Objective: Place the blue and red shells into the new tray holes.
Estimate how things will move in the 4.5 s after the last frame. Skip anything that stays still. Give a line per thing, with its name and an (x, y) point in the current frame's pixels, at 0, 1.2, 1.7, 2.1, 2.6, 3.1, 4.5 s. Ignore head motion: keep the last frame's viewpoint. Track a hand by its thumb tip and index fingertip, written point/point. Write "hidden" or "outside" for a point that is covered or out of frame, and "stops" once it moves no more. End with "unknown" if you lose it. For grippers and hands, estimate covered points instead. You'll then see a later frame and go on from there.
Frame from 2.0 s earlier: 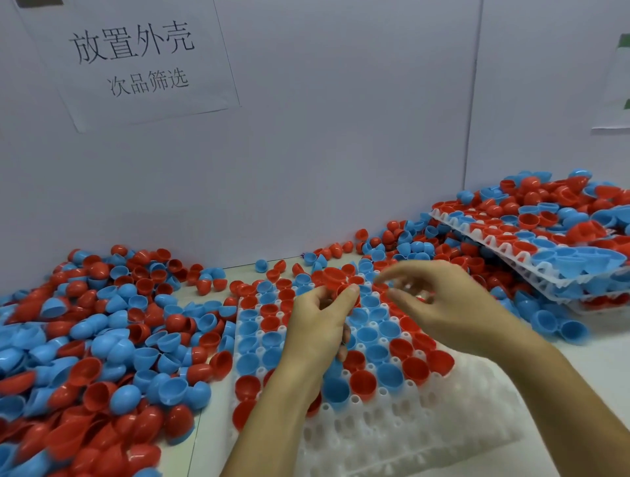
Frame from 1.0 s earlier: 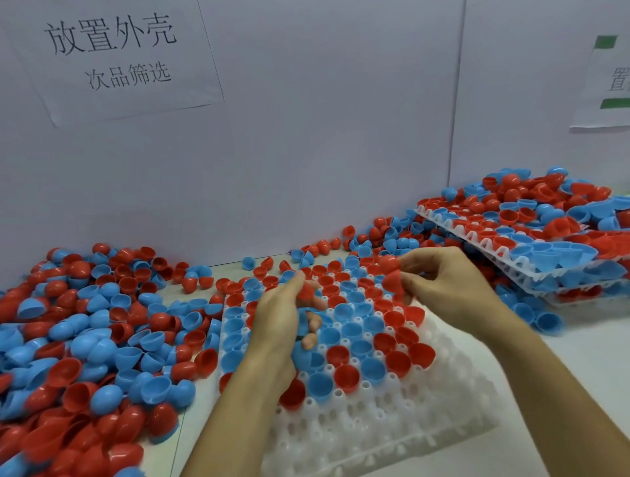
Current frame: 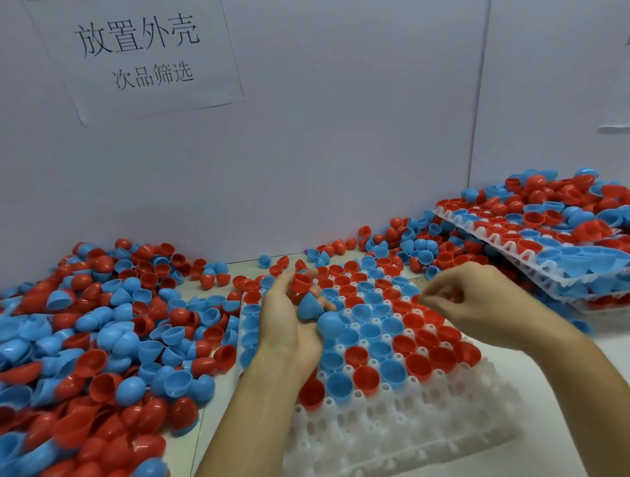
pair of blue shells: (321, 317) (258, 328) (247, 385) (248, 463) (249, 469) (250, 461) (250, 461)
left hand: (300, 267)/(319, 271) (233, 259)/(265, 266) (184, 266)/(211, 271) (188, 267)/(212, 270) (205, 266)/(224, 268) (276, 268)/(267, 282) (193, 333)/(186, 296)
right hand: (415, 299)/(407, 298) (242, 312)/(257, 340) (250, 383)/(243, 383) (243, 467)/(242, 439) (233, 454)/(229, 437) (293, 323)/(288, 308) (302, 315)/(294, 312)

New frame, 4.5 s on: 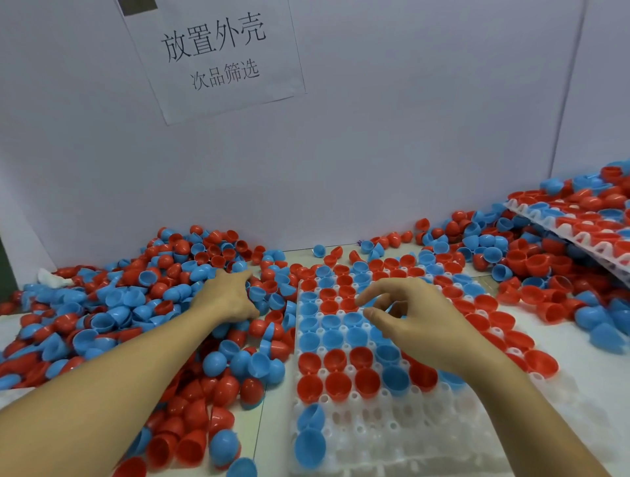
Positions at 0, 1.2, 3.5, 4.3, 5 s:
handful of red and blue shells: (246, 300) (290, 297) (262, 294) (271, 293) (288, 290)
pair of blue shells: hidden (310, 327) (343, 389) (340, 427) (340, 427)
left hand: (255, 313)/(249, 280) (283, 274)/(286, 278) (254, 281)/(250, 278) (266, 275)/(267, 273) (290, 277)/(290, 276)
right hand: (359, 306)/(352, 303) (338, 285)/(334, 285) (335, 387)/(335, 381) (334, 398)/(337, 402) (300, 321)/(298, 326)

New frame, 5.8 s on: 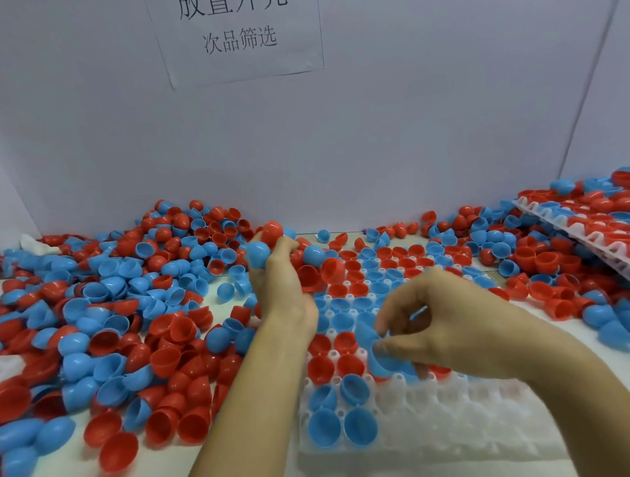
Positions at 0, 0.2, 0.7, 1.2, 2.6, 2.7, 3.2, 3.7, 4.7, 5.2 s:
handful of red and blue shells: (300, 260) (290, 259) (303, 260) (326, 255) (325, 254) (326, 251) (309, 248) (302, 251) (280, 252) (280, 252)
pair of blue shells: (379, 346) (392, 405) (393, 411) stops
pair of red shells: hidden hidden hidden (359, 278) (353, 279) (354, 278) (352, 260) (353, 258) (344, 307) (348, 294)
left hand: (303, 242)/(297, 245) (291, 241)/(288, 242) (310, 242)/(312, 252) (334, 245)/(321, 230) (345, 245)/(329, 234) (352, 242)/(335, 234) (333, 241)/(315, 233) (328, 241)/(303, 227) (289, 235)/(265, 230) (291, 236)/(268, 230)
right hand: (364, 345)/(373, 342) (377, 406)/(391, 397) (368, 345)/(370, 345) (363, 272)/(372, 265) (353, 275)/(348, 263) (353, 272)/(349, 263) (356, 254)/(345, 241) (359, 247)/(364, 231) (337, 290)/(337, 281) (358, 293)/(346, 277)

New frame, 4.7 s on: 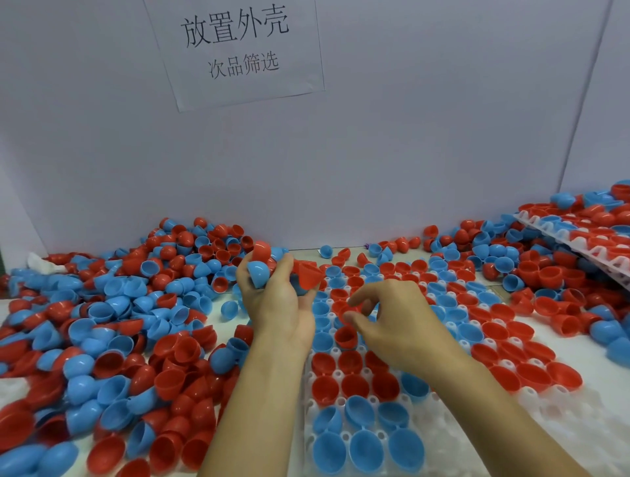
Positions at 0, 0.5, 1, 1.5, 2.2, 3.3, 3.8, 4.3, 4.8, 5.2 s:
handful of red and blue shells: (283, 270) (284, 271) (311, 276) (317, 282) (319, 281) (325, 277) (322, 276) (323, 276) (336, 276) (336, 275)
pair of red shells: (348, 327) (352, 312) (421, 362) (432, 441) (433, 436) stops
pair of red shells: (307, 274) (308, 275) (336, 282) (344, 287) (347, 289) (467, 430) stops
pair of blue shells: hidden hidden hidden hidden hidden hidden hidden hidden (343, 281) (365, 274)
left hand: (292, 253)/(268, 248) (294, 255)/(272, 248) (322, 261)/(297, 253) (330, 264)/(307, 260) (333, 263)/(318, 259) (352, 270)/(331, 250) (350, 272)/(330, 251) (351, 271)/(333, 249) (356, 288)/(346, 238) (350, 284)/(342, 244)
right hand: (341, 308)/(341, 299) (361, 311)/(350, 295) (419, 356)/(408, 349) (427, 429)/(411, 409) (392, 311)/(379, 310) (454, 429)/(439, 409) (437, 406)/(416, 385) (417, 393)/(400, 385) (350, 259)/(345, 270) (370, 254)/(361, 260)

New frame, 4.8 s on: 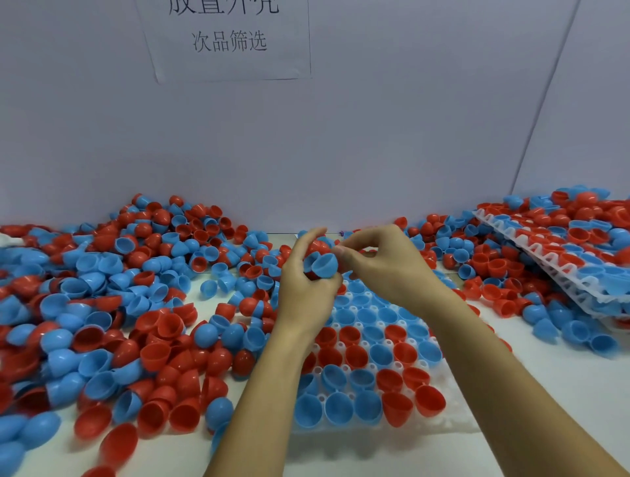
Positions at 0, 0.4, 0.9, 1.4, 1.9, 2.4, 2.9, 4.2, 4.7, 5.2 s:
handful of red and blue shells: (317, 260) (317, 259) (309, 268) (290, 266) (283, 261) (277, 267) (292, 270) (315, 266) (318, 271) (324, 271)
pair of blue shells: (324, 265) (344, 259) (319, 274) (303, 269) (304, 262) (309, 244) (440, 351) (451, 386) stops
pair of red shells: hidden hidden hidden hidden hidden hidden hidden (339, 263) (481, 371) (481, 389)
left hand: (335, 271)/(328, 226) (330, 267)/(324, 231) (319, 245)/(321, 244) (286, 247)/(276, 240) (286, 242)/(279, 233) (267, 243)/(260, 243) (284, 245)/(276, 243) (325, 245)/(319, 236) (327, 250)/(321, 238) (329, 250)/(325, 237)
right hand: (331, 245)/(327, 255) (349, 242)/(341, 246) (323, 248)/(312, 245) (305, 245)/(311, 262) (306, 248)/(316, 271) (320, 241)/(325, 266) (430, 344)/(430, 348) (342, 258)/(344, 264) (469, 360)/(454, 353) (461, 365)/(444, 357)

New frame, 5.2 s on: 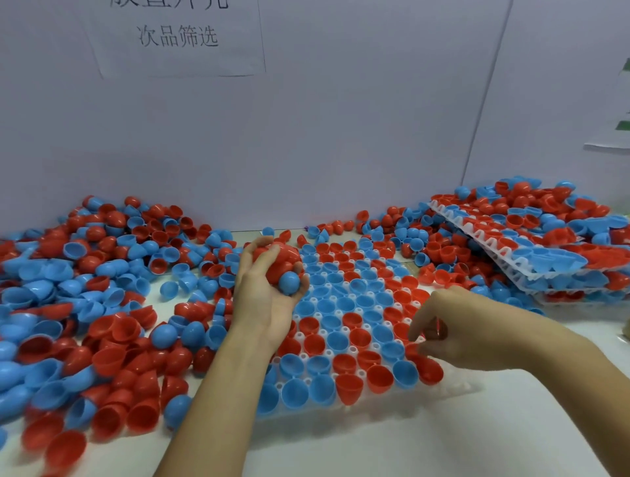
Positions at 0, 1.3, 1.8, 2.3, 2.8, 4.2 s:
handful of red and blue shells: (280, 266) (265, 257) (243, 269) (263, 257) (284, 259) (273, 262)
pair of red shells: hidden (292, 242) (278, 239) (275, 246) (300, 247) (298, 246)
left hand: (284, 245)/(280, 232) (290, 253)/(275, 227) (258, 273)/(252, 248) (275, 244)/(272, 243) (309, 260)/(292, 242) (306, 254)/(300, 228)
right hand: (408, 343)/(394, 338) (297, 238)/(293, 229) (269, 226)/(273, 225) (262, 226)/(263, 231) (307, 240)/(303, 230) (302, 243)/(301, 245)

